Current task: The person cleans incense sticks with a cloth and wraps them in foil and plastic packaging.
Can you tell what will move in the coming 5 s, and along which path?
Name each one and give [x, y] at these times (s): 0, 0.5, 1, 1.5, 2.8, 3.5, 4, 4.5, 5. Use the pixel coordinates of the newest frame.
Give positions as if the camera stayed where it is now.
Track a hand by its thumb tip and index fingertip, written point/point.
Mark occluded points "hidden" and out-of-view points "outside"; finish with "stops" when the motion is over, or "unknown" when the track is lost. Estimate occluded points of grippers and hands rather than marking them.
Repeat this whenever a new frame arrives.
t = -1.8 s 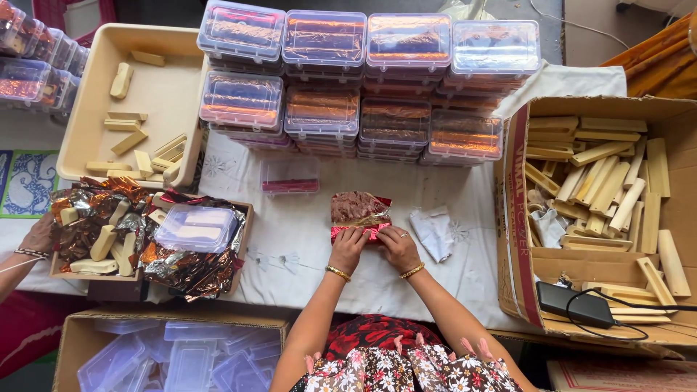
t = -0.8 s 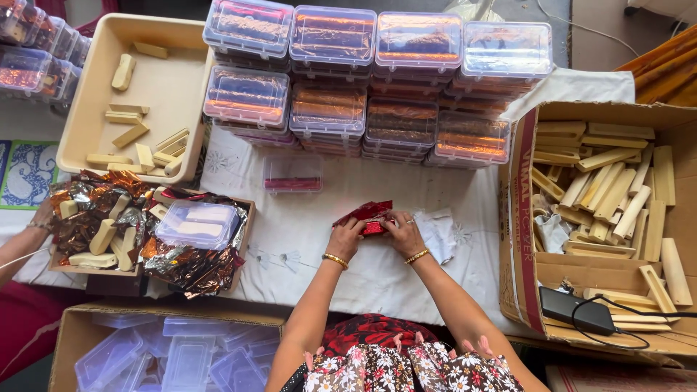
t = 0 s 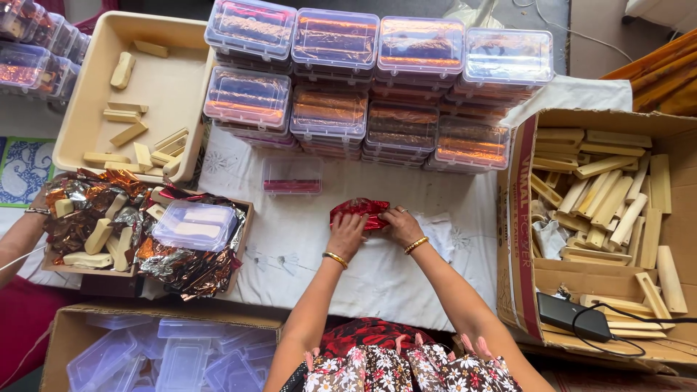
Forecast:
red foil-wrapped bundle: [362, 215] [360, 216] [366, 225] [369, 226] [368, 229] [366, 229] [353, 240] [348, 232] [351, 227]
left hand: [363, 231]/[363, 215] [360, 228]/[368, 216] [359, 226]/[364, 220] [354, 228]/[362, 210] [353, 228]/[354, 224] [351, 236]/[354, 228] [347, 242]/[350, 233] [339, 236]/[342, 231] [315, 197]/[302, 186]
right hand: [383, 230]/[380, 216] [376, 221]/[373, 204] [388, 223]/[381, 222] [383, 230]/[377, 228] [381, 233]/[381, 223] [384, 228]/[380, 219] [363, 238]/[355, 230] [361, 238]/[355, 221] [365, 234]/[361, 218]

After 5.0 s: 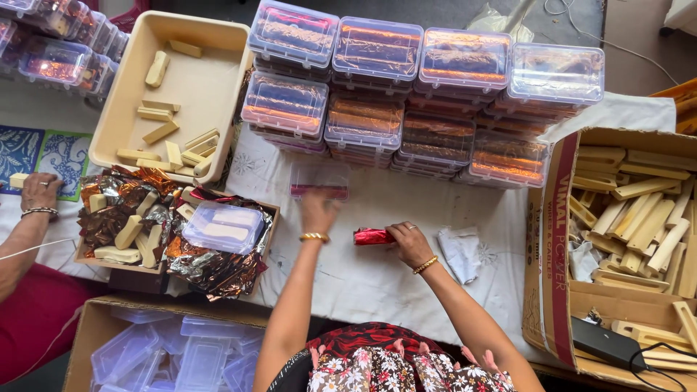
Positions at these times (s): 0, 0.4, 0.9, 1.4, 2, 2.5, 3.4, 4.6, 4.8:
red foil-wrapped bundle: [376, 236] [382, 256] [382, 279] [393, 241] [362, 230] [365, 235] [350, 224] [328, 211] [314, 199]
red foil-wrapped bundle: [319, 192] [349, 198] [378, 209] [373, 244] [373, 244] [373, 244] [356, 236] [331, 221] [319, 211]
clear plastic box with hinged lid: [319, 182] [346, 189] [370, 200] [372, 227] [364, 233] [364, 236] [349, 226] [329, 214] [315, 203]
left hand: [339, 203]/[327, 191] [323, 213]/[320, 187] [365, 233]/[361, 188] [353, 248]/[350, 207] [343, 219]/[344, 203] [327, 218]/[308, 204] [351, 236]/[340, 219] [331, 229]/[345, 211] [316, 217]/[330, 198]
right hand: [390, 244]/[386, 228] [398, 265]/[393, 248] [398, 288]/[390, 271] [406, 252]/[401, 235] [377, 230]/[364, 214] [373, 228]/[365, 225] [378, 233]/[384, 209] [398, 256]/[403, 228] [405, 258]/[411, 234]

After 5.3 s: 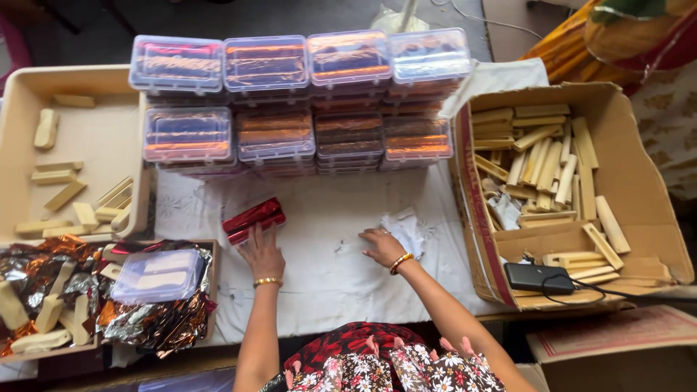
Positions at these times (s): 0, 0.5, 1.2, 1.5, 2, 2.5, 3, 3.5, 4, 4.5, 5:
white wiping cloth: [405, 232] [405, 232] [405, 232] [405, 232] [405, 232] [405, 232] [405, 232] [403, 222] [335, 244] [347, 238] [363, 217]
pale wooden incense bar: hidden hidden hidden hidden [524, 154] [535, 112] [339, 257] [340, 250] [351, 240] [346, 246] [352, 242]
pale wooden incense bar: hidden hidden hidden hidden [541, 146] [548, 112] [338, 263] [315, 258] [307, 252] stops
left hand: [279, 249]/[272, 223] [325, 271]/[313, 249] [327, 297]/[318, 269] [330, 300]/[320, 272] [333, 300]/[323, 271] [332, 290]/[320, 271] [315, 265]/[304, 255] [319, 261]/[322, 252] [332, 263]/[329, 253] [342, 279]/[347, 263] [338, 265]/[347, 246]
right hand: [363, 253]/[359, 234] [445, 186]/[442, 178] [509, 170]/[538, 157] [527, 162]/[541, 155] [506, 154]/[529, 155] [520, 143]/[544, 122] [354, 262]/[342, 239] [390, 236]/[381, 222] [341, 256]/[332, 249] [346, 256]/[338, 234] [374, 233]/[363, 215]

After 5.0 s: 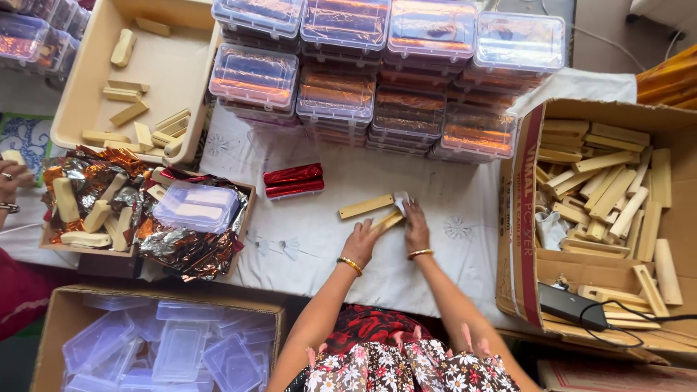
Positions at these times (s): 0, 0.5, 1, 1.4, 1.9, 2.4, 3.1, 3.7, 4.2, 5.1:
white wiping cloth: [402, 203] [418, 179] [388, 194] [376, 185] [383, 163] [387, 195] [384, 180] [384, 216] [426, 206] [420, 187]
pale wooden incense bar: [387, 223] [406, 220] [381, 191] [365, 194] [387, 198] [375, 188] [378, 202] [368, 201] [417, 201] hidden
pale wooden incense bar: [365, 206] [365, 206] [365, 206] [365, 206] [365, 206] [365, 206] [365, 206] [365, 206] [374, 194] [419, 181]
left hand: [369, 241]/[382, 225] [403, 238]/[404, 218] [378, 204]/[370, 184] [363, 199]/[359, 185] [383, 204]/[387, 188] [369, 192]/[352, 167] [379, 205]/[366, 181] [362, 183]/[364, 165] [373, 214]/[374, 187] [406, 195]/[409, 189]
right hand: [411, 220]/[405, 200] [415, 187]/[424, 172] [382, 213]/[382, 196] [379, 201]/[374, 188] [389, 180]/[391, 155] [384, 211]/[385, 189] [388, 202]/[382, 187] [381, 238]/[377, 221] [418, 202]/[427, 190] [413, 205]/[420, 187]

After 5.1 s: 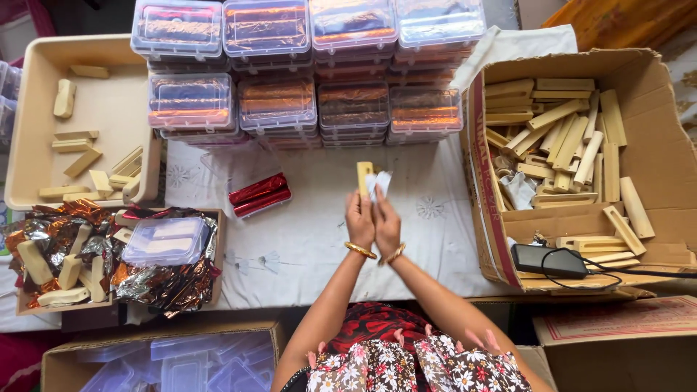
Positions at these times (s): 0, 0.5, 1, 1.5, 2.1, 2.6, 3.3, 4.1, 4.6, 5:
white wiping cloth: [379, 185] [388, 179] [390, 176] [372, 205] [356, 213] [336, 216] [355, 206] [363, 201] [352, 215] [389, 182]
pale wooden incense bar: [365, 185] [383, 220] [380, 201] [352, 193] [344, 194] [314, 183] [335, 179] [335, 183] [342, 178] [372, 201]
left hand: [367, 196]/[369, 189] [377, 209]/[373, 194] [384, 213]/[376, 191] [367, 207]/[360, 185] [355, 195]/[362, 184] [326, 183]/[321, 164] [354, 188]/[342, 166] [353, 188]/[349, 172] [352, 186]/[343, 166] [379, 201]/[381, 183]
right hand: [374, 205]/[378, 185] [389, 189]/[391, 170] [396, 186]/[396, 170] [381, 207]/[379, 197] [367, 218]/[367, 216] [348, 223]/[346, 213] [378, 207]/[372, 195] [373, 204]/[367, 197] [360, 217]/[362, 209] [402, 173]/[397, 170]

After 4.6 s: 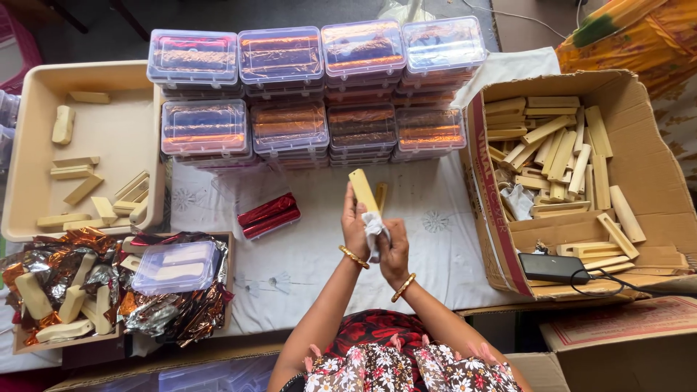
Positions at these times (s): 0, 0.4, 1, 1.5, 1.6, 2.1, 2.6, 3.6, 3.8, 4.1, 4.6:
white wiping cloth: [374, 230] [406, 196] [417, 197] [375, 250] [377, 249] [416, 247] stops
pale wooden incense bar: [381, 198] [381, 198] [381, 198] [381, 198] [381, 198] [377, 196] [351, 225] [355, 228] [354, 228] [353, 231] [348, 235]
pale wooden incense bar: [364, 195] [393, 215] [398, 215] [353, 197] [342, 197] [349, 224] [344, 221] [354, 224] [354, 224] [353, 226] [349, 228]
left hand: [361, 202]/[351, 183] [387, 215]/[387, 198] [403, 233]/[397, 211] [361, 205]/[353, 195] [348, 202]/[341, 194] [353, 222]/[345, 219] [355, 233]/[339, 224] [336, 232]/[330, 215] [338, 233]/[331, 218] [334, 235]/[328, 220] [299, 248]/[284, 225]
right hand: [374, 232]/[374, 223] [411, 188]/[405, 184] [413, 190]/[399, 190] [375, 234]/[363, 231] [377, 238]/[373, 235] [365, 216]/[383, 189] [357, 233]/[355, 219] [378, 233]/[378, 218] [379, 233]/[378, 218] [382, 231]/[376, 218] [369, 242]/[365, 218]

